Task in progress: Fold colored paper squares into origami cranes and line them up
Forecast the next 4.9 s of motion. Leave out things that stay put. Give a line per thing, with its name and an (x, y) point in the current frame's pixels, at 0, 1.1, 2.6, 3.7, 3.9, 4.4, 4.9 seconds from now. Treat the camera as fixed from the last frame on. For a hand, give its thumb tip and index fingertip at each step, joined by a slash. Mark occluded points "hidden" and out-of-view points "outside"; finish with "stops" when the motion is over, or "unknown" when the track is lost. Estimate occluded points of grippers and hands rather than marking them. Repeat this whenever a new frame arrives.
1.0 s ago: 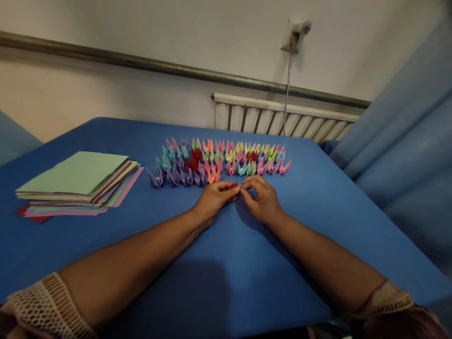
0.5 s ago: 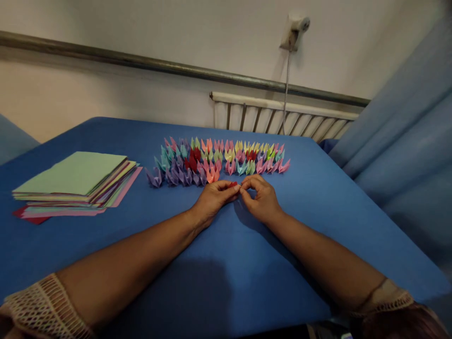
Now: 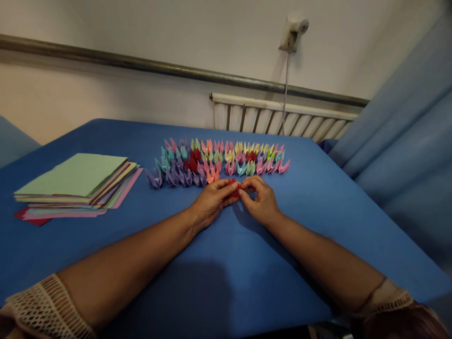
right hand: (242, 191)/(241, 190) (243, 181)/(241, 190) (240, 185)/(243, 189) (240, 185)/(243, 191) (240, 186)/(243, 193) (240, 189)/(243, 195) (239, 191)/(240, 193)

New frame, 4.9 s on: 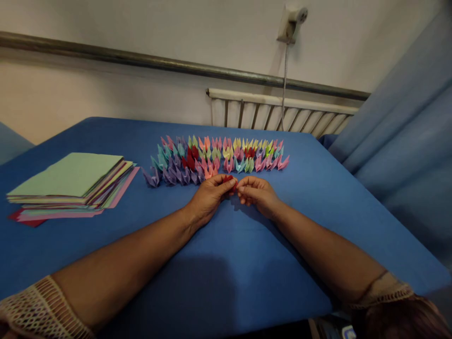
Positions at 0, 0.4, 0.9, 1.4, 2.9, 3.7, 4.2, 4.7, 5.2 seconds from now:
right hand: (237, 189)/(239, 190) (236, 186)/(238, 189) (241, 181)/(238, 188) (233, 190)/(236, 190) (244, 178)/(240, 186) (245, 174)/(240, 182) (240, 179)/(241, 184) (244, 176)/(242, 183) (240, 180)/(243, 185)

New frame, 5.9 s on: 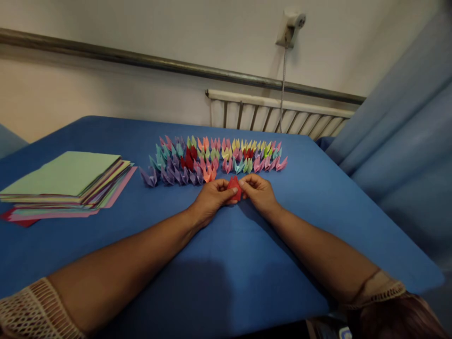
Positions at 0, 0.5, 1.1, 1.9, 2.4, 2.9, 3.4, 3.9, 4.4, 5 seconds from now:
left hand: (242, 190)/(235, 191) (241, 190)/(234, 190) (236, 184)/(234, 184) (238, 185)/(231, 183) (238, 186)/(234, 180) (237, 188)/(235, 178) (234, 189)/(234, 188) (232, 194)/(233, 194) (227, 195)/(228, 195) (223, 199)/(226, 199)
right hand: (238, 181)/(240, 186) (240, 179)/(241, 186) (238, 182)/(241, 182) (235, 187)/(242, 182) (239, 185)/(242, 184) (240, 188)/(243, 186) (240, 192)/(243, 191) (243, 198)/(244, 196) (246, 195)/(251, 195) (251, 197)/(253, 198)

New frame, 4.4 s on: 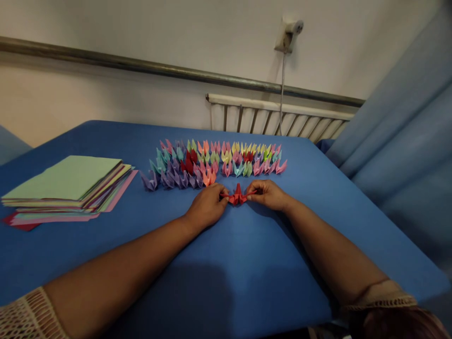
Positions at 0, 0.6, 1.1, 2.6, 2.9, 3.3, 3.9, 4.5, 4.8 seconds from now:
red origami crane: (237, 197) (236, 199) (235, 198) (239, 205) (238, 203) (238, 206) (236, 205) (239, 187) (225, 178)
left hand: (227, 198)/(228, 198) (223, 202)/(226, 203) (227, 199)/(226, 202) (239, 195)/(235, 199) (236, 191)/(235, 196) (239, 193)/(235, 201) (238, 190)/(237, 194) (233, 216)/(237, 223) (234, 221)/(239, 228)
right hand: (246, 199)/(251, 199) (251, 200)/(253, 201) (247, 202)/(247, 202) (244, 202)/(244, 199) (243, 202)/(243, 199) (241, 204)/(243, 201) (242, 202)/(243, 200) (245, 187)/(245, 187) (232, 181)/(232, 181)

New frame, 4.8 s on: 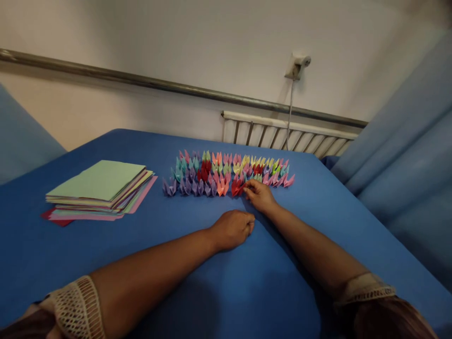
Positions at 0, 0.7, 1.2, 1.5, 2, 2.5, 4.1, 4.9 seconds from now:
light green paper square: (99, 180) (99, 180) (99, 180) (99, 180) (99, 180) (99, 180) (113, 167) (108, 171)
left hand: (246, 229)/(250, 236) (247, 228)/(252, 234) (246, 228)/(252, 235) (246, 227)/(252, 234) (220, 203)/(226, 201) (132, 185)/(116, 190) (115, 175)/(106, 175) (140, 187)/(114, 191)
right hand: (244, 190)/(244, 191) (243, 191)/(242, 191) (242, 193)/(242, 189) (250, 193)/(250, 191) (242, 216)/(241, 213) (242, 217)/(240, 215) (243, 219)/(239, 219) (241, 220)/(239, 219)

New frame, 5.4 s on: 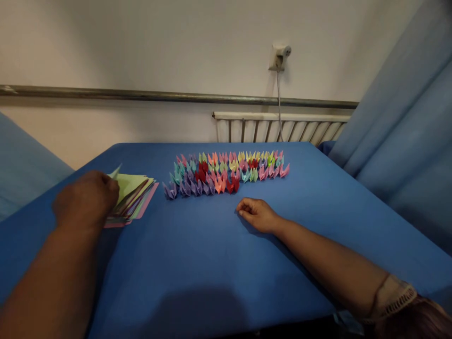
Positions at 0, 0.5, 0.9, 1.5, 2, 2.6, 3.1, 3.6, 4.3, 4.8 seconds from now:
light green paper square: (113, 175) (228, 220) (234, 215) (234, 205) (253, 218) (257, 208) (260, 208) (259, 198) stops
left hand: (121, 188)/(113, 188) (214, 206)/(207, 208) (226, 220)/(222, 211) (221, 212)/(216, 205) (241, 208)/(238, 205) (246, 231)/(252, 217) (247, 222)/(252, 212) (245, 208)/(244, 212) (250, 231)/(257, 212) (242, 234)/(235, 220)
right hand: (241, 213)/(238, 214) (251, 190)/(241, 206) (242, 200)/(246, 201) (247, 192)/(252, 194) (265, 195)/(265, 185) (273, 198)/(267, 195) (277, 200)/(273, 199) (271, 204)/(275, 206) (247, 231)/(248, 202) (246, 242)/(244, 210)

